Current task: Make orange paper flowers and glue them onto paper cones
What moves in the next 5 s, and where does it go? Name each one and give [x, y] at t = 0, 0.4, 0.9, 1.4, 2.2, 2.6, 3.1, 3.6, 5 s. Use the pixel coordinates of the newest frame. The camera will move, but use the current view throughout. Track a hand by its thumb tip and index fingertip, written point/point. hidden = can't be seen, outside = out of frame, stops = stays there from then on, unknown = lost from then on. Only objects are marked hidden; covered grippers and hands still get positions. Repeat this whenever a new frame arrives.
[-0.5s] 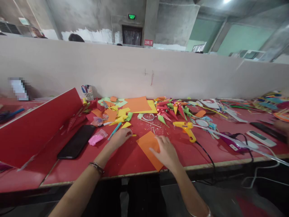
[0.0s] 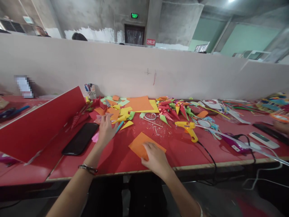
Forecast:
orange paper sheet with creases: [144, 146] [140, 151] [145, 147] [148, 147] [154, 145] [154, 144] [161, 145] [148, 146] [114, 155]
flat orange paper rectangle: hidden hidden hidden hidden [139, 159] [140, 158] [139, 156] [129, 159] [150, 131]
left hand: [116, 122]/[114, 115] [124, 128]/[123, 119] [134, 146]/[136, 139] [138, 141]/[138, 133] [138, 140]/[139, 133] [141, 147]/[140, 138] [138, 147]/[139, 138] [134, 137]/[129, 126] [109, 140]/[109, 135]
right hand: [144, 157]/[143, 146] [142, 146]/[142, 148] [156, 137]/[155, 143] [158, 140]/[158, 146] [162, 141]/[164, 147] [161, 145]/[164, 151] [170, 147]/[173, 153] [160, 145]/[159, 148] [158, 141]/[152, 130]

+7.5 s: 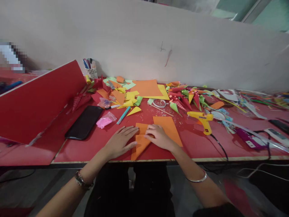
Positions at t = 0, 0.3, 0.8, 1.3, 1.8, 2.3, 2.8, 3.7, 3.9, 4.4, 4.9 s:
orange paper sheet with creases: [141, 139] [140, 140] [140, 139] [140, 139] [140, 139] [141, 138] [141, 139] [144, 136] [144, 135] [144, 133] [143, 144]
right hand: [144, 136]/[147, 138] [142, 134]/[146, 136] [143, 133]/[145, 135] [143, 132]/[146, 136] [143, 133]/[145, 135] [143, 133]/[145, 135] [143, 133]/[145, 135] [157, 148]/[154, 138] [161, 139]/[157, 135] [146, 150]/[144, 140] [150, 161]/[145, 148]

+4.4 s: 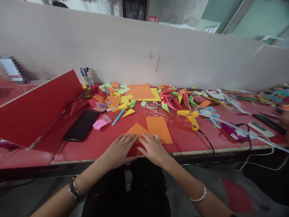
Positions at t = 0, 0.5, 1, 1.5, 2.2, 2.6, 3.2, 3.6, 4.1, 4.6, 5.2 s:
orange paper sheet with creases: [137, 132] [136, 142] [135, 145] [136, 141] [134, 139] [135, 138] [134, 139] [134, 138] [135, 139] [134, 139] [136, 136]
left hand: [136, 158]/[138, 139] [135, 158]/[138, 144] [125, 155]/[134, 149] [126, 150]/[131, 146] [126, 143]/[118, 147] [122, 144]/[130, 139] [120, 153]/[125, 146] [119, 154]/[125, 147] [115, 153]/[122, 147] [117, 154]/[123, 148] [132, 142]/[134, 137]
right hand: [138, 147]/[137, 139] [143, 157]/[138, 145] [142, 153]/[136, 150] [140, 149]/[138, 149] [137, 142]/[142, 146] [138, 142]/[141, 145] [138, 142]/[140, 137] [130, 157]/[128, 145] [145, 156]/[142, 147] [139, 146]/[136, 131] [144, 129]/[138, 134]

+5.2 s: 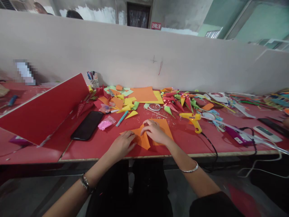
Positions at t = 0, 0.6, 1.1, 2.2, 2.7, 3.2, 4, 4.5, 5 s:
orange paper sheet with creases: [139, 137] [141, 138] [141, 138] [142, 140] [134, 132] [134, 134] [136, 146] [137, 142] [136, 139]
small orange paper strip: hidden [148, 140] [147, 140] [157, 137] [147, 127] [117, 104] [120, 105] stops
left hand: [135, 142]/[137, 137] [140, 139]/[140, 129] [140, 139]/[141, 129] [141, 139]/[141, 129] [145, 137]/[141, 143] [118, 111]/[114, 107] [128, 149]/[133, 146] [129, 149]/[133, 146] [130, 143]/[127, 144]
right hand: [147, 130]/[141, 135] [148, 131]/[146, 130] [148, 133]/[145, 133] [160, 138]/[157, 139] [148, 134]/[145, 133] [139, 142]/[139, 127] [151, 140]/[140, 144] [146, 148]/[142, 150] [144, 139]/[146, 144]

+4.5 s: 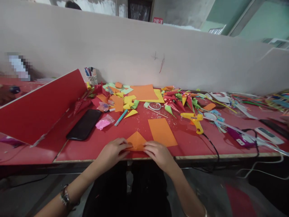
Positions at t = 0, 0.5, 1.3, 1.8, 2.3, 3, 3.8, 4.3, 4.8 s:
left hand: [128, 151]/[132, 147] [129, 144]/[126, 145] [127, 140]/[122, 144] [124, 142]/[135, 140] [132, 166]/[142, 145] [114, 159]/[125, 147] [135, 169]/[142, 146] [117, 166]/[127, 147] [115, 163]/[125, 147]
right hand: [145, 150]/[141, 151] [144, 140]/[145, 145] [144, 140]/[148, 145] [144, 140]/[148, 144] [144, 139]/[147, 143] [145, 139]/[147, 143] [145, 139]/[146, 142] [142, 143]/[140, 137] [140, 156]/[139, 147]

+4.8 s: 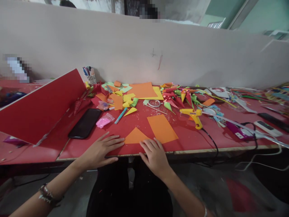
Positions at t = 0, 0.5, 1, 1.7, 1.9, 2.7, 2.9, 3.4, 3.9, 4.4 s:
orange paper sheet with creases: [136, 137] [136, 137] [135, 136] [139, 143] [140, 141] [137, 103] [137, 102] [138, 103] [138, 103] [138, 106]
left hand: [116, 159]/[125, 143] [113, 157]/[121, 144] [129, 142]/[129, 132] [127, 146]/[135, 140] [128, 139]/[135, 135] [135, 104]/[134, 104] [136, 104]/[136, 108] [138, 107]/[137, 112] [138, 108]/[137, 111] [137, 111]/[135, 114]
right hand: [141, 152]/[139, 143] [153, 151]/[153, 142] [142, 140]/[140, 126] [146, 141]/[149, 142] [147, 135]/[150, 139] [142, 106]/[143, 103] [141, 106]/[142, 103] [141, 108]/[139, 110] [140, 108]/[139, 111] [139, 111]/[139, 113]

